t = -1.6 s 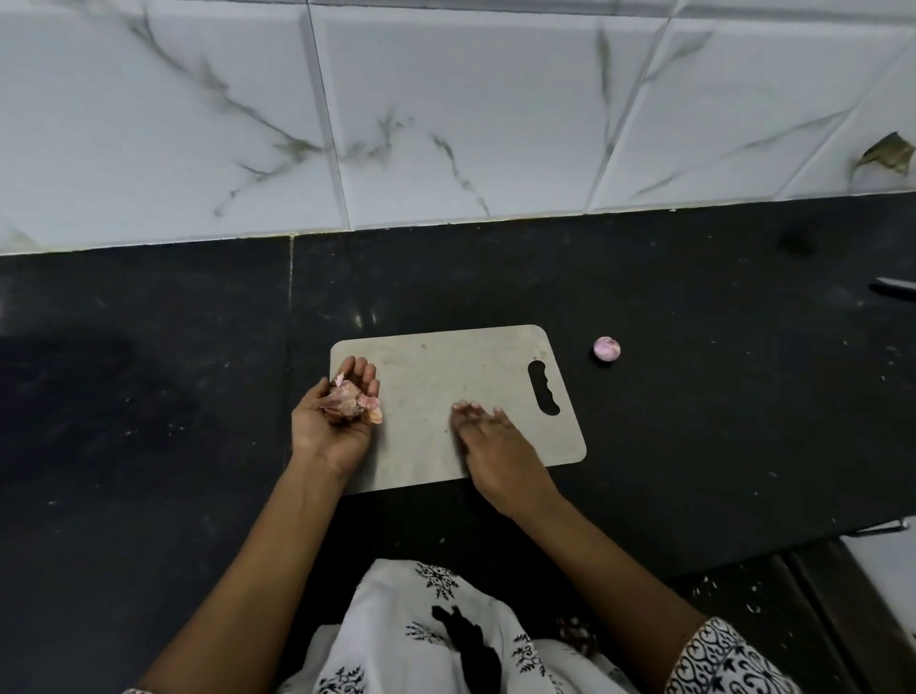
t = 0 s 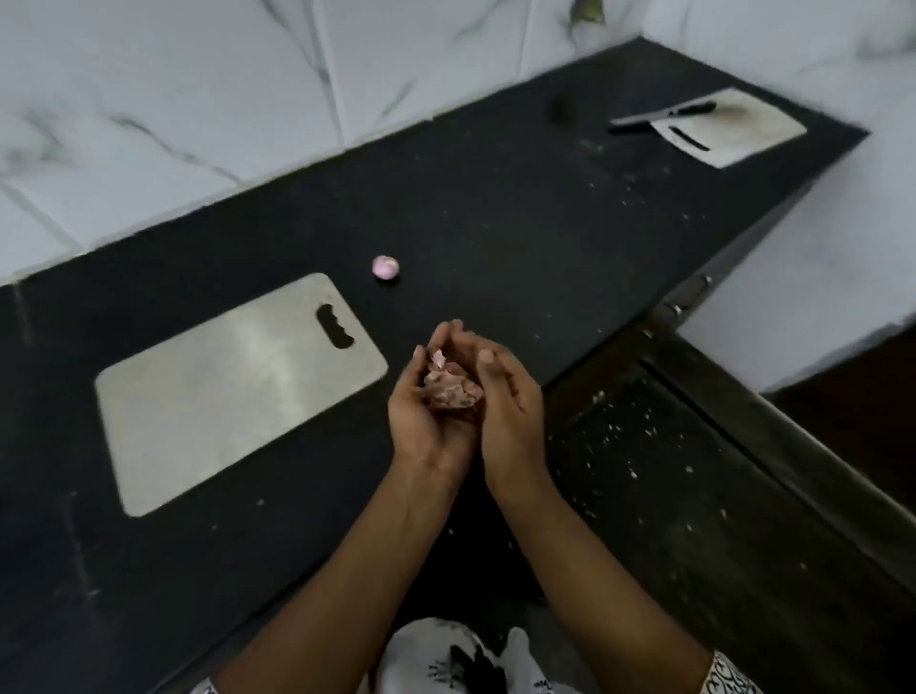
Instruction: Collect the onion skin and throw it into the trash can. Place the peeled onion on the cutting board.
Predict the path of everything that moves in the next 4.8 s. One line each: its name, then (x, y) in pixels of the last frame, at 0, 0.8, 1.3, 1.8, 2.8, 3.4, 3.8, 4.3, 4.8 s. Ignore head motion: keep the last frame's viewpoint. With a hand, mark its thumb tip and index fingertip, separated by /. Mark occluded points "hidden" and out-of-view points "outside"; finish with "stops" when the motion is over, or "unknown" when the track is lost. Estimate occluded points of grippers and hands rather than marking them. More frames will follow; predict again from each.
bunch of pinkish onion skins: (449, 386) (550, 548) (547, 528) (547, 528) (547, 528) hidden hidden hidden hidden
right hand: (479, 354)/(454, 341) (570, 545)/(559, 545) (569, 539)/(568, 538) (564, 552)/(559, 538) (563, 547)/(561, 537) (582, 543)/(582, 495) (347, 425)/(330, 397) (268, 392)/(264, 349) (373, 277)/(387, 236)

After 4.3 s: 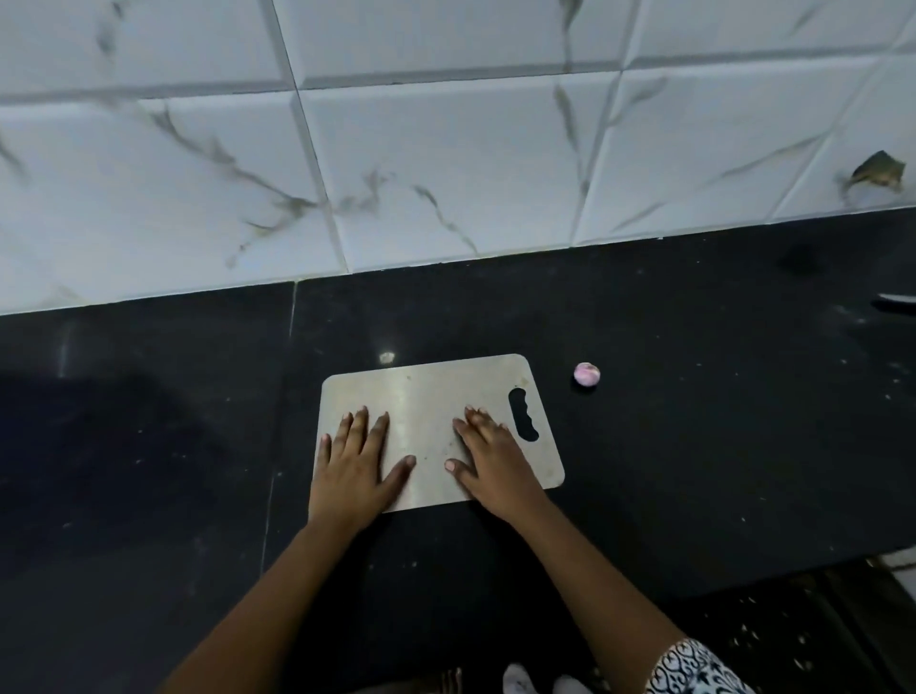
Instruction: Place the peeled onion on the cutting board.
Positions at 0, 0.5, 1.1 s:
small peeled pink onion: (587, 375) (587, 375) (442, 420)
right hand: (449, 455)/(458, 412) (576, 382)/(603, 349) (431, 438)/(432, 403)

